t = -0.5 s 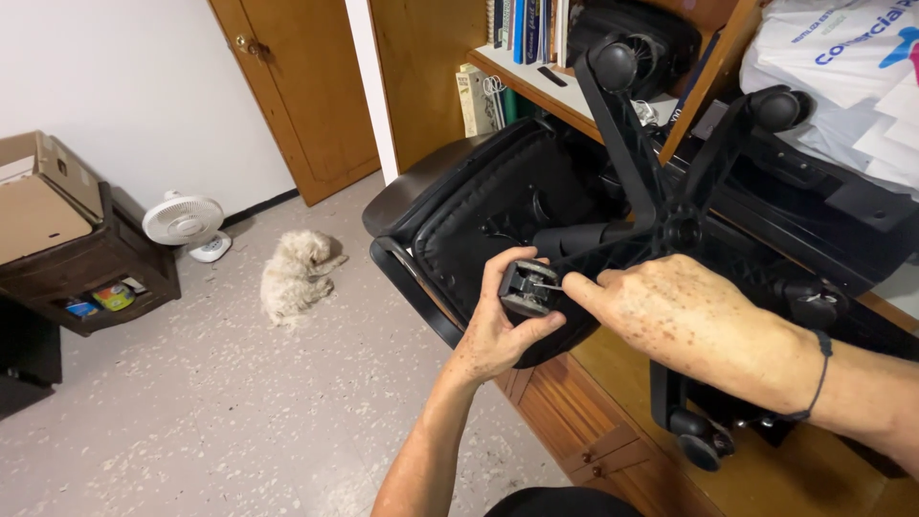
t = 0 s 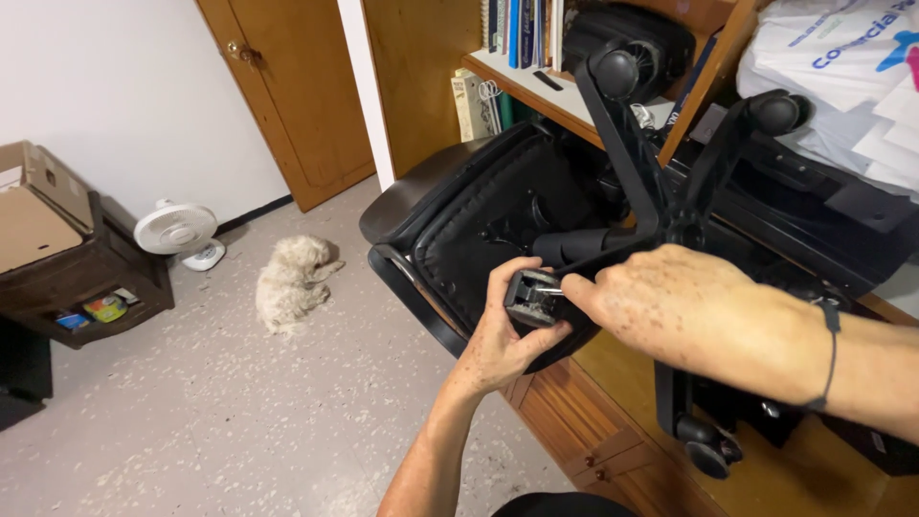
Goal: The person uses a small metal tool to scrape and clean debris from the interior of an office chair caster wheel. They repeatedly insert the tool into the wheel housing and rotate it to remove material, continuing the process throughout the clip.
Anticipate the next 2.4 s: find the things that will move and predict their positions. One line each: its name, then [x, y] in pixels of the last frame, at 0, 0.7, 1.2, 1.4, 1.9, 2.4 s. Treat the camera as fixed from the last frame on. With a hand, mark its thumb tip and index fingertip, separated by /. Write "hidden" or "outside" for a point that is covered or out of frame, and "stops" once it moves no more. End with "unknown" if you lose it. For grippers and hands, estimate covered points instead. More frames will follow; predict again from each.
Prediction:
right hand: [618, 299]/[596, 298] [583, 314]/[568, 310] [589, 312]/[579, 302] [638, 311]/[605, 306] [594, 318]/[612, 318] [625, 305]/[596, 312]

